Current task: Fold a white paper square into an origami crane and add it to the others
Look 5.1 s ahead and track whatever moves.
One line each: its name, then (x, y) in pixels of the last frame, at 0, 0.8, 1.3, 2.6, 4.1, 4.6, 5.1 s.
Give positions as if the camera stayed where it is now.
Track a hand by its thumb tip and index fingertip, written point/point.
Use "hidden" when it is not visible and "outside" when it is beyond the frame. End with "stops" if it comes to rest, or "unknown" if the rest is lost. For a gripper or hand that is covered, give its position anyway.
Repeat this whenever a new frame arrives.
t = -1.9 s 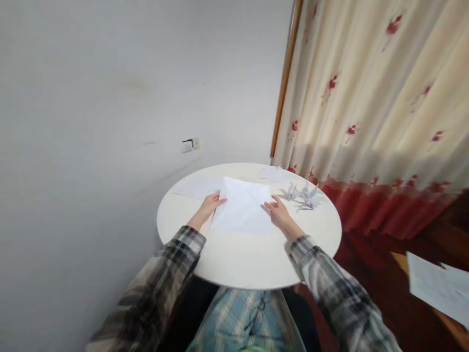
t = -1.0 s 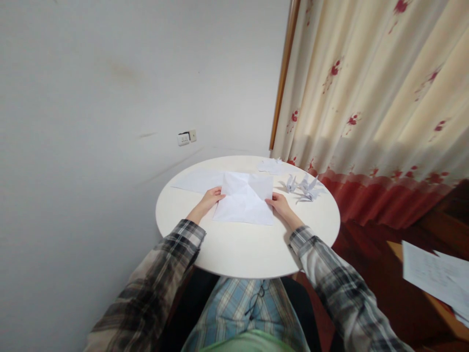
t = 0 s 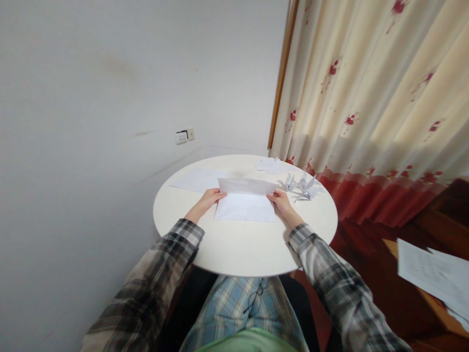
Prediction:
left hand: (228, 196)/(229, 194) (224, 197)/(228, 193) (223, 196)/(228, 195) (225, 196)/(230, 193) (242, 194)/(239, 193) (248, 197)/(247, 197) (250, 199)/(250, 199)
right hand: (267, 197)/(268, 195) (273, 197)/(269, 196) (272, 193)/(269, 196) (263, 197)/(265, 197) (263, 195)/(263, 193) (251, 200)/(250, 190) (253, 199)/(252, 200)

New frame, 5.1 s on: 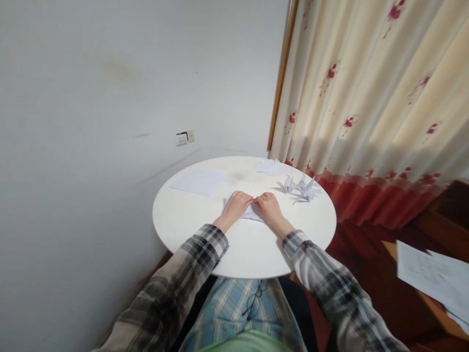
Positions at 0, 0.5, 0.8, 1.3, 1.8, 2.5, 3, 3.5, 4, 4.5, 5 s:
left hand: (254, 202)/(254, 202) (249, 199)/(248, 200) (248, 198)/(247, 200) (244, 196)/(242, 198) (241, 194)/(240, 196) (239, 194)/(238, 196) (239, 193)/(239, 193) (252, 210)/(254, 203) (250, 208)/(251, 201) (248, 207)/(249, 200) (244, 203)/(248, 199)
right hand: (256, 203)/(255, 203) (260, 202)/(257, 203) (261, 201)/(257, 202) (264, 199)/(261, 200) (267, 199)/(262, 197) (267, 200)/(261, 200) (267, 200)/(261, 199) (270, 201)/(270, 196) (266, 203)/(272, 189) (262, 209)/(252, 204) (258, 214)/(250, 212)

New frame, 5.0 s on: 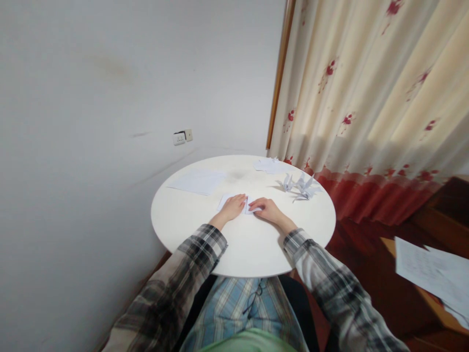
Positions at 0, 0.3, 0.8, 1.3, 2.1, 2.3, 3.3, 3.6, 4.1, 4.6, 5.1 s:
white origami paper square: (246, 206) (246, 207) (246, 205) (245, 204) (248, 208) (252, 207) (249, 207) (246, 208) (244, 194) (247, 193) (249, 193)
right hand: (257, 212)/(249, 211) (257, 212)/(250, 211) (255, 211)/(249, 211) (254, 210)/(250, 209) (255, 208)/(250, 204) (259, 205)/(256, 202) (252, 220)/(248, 203) (253, 203)/(249, 205) (254, 200)/(251, 202) (256, 200)/(253, 204) (257, 198)/(256, 198)

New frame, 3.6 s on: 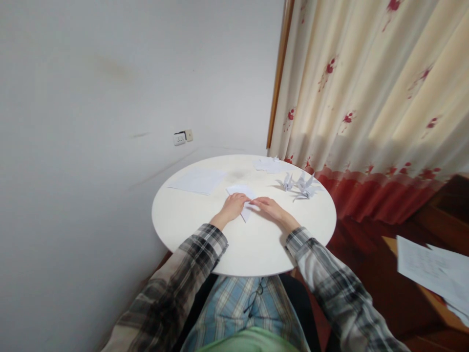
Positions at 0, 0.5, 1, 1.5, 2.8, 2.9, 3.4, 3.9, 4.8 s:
white origami paper square: (246, 207) (245, 194) (247, 193) (249, 192) (250, 200) (251, 200) (255, 205) stops
left hand: (244, 203)/(250, 201) (248, 204)/(253, 203) (247, 207)/(251, 202) (239, 198)/(242, 197) (240, 200)/(240, 187) (240, 200)/(245, 189) (249, 206)/(251, 200) stops
right hand: (253, 203)/(249, 205) (255, 200)/(252, 202) (257, 199)/(254, 204) (258, 198)/(256, 197) (263, 203)/(261, 198) (263, 203)/(262, 198) (266, 201)/(269, 194) (266, 198)/(276, 185) (264, 201)/(270, 190)

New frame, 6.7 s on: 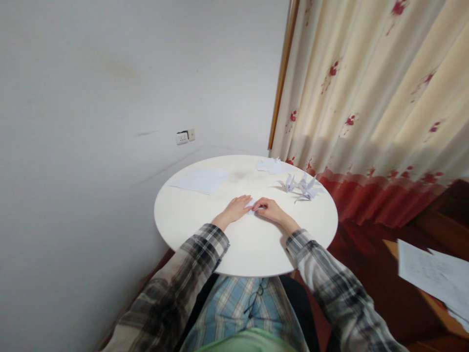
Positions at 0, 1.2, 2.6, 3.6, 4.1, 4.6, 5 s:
right hand: (258, 211)/(253, 211) (260, 223)/(253, 203) (253, 209)/(253, 200) (256, 205)/(254, 202) (253, 213)/(254, 200) (255, 208)/(253, 201) (258, 205)/(253, 201)

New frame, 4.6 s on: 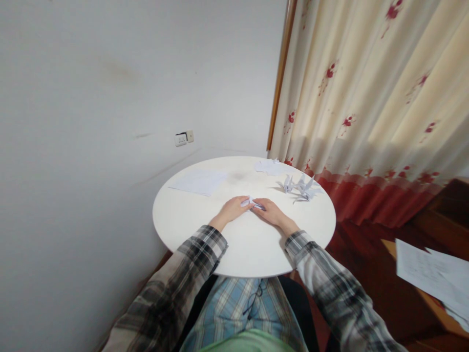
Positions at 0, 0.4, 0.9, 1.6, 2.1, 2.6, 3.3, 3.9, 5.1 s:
left hand: (253, 204)/(251, 199) (254, 206)/(250, 195) (249, 207)/(251, 196) (241, 203)/(248, 196) (242, 197)/(248, 191) unknown
right hand: (253, 208)/(252, 202) (256, 206)/(252, 202) (257, 207)/(251, 201) (260, 201)/(266, 188) (258, 199)/(259, 197) (261, 201)/(258, 197) (260, 202)/(255, 193) (265, 199)/(259, 194) (252, 206)/(253, 192)

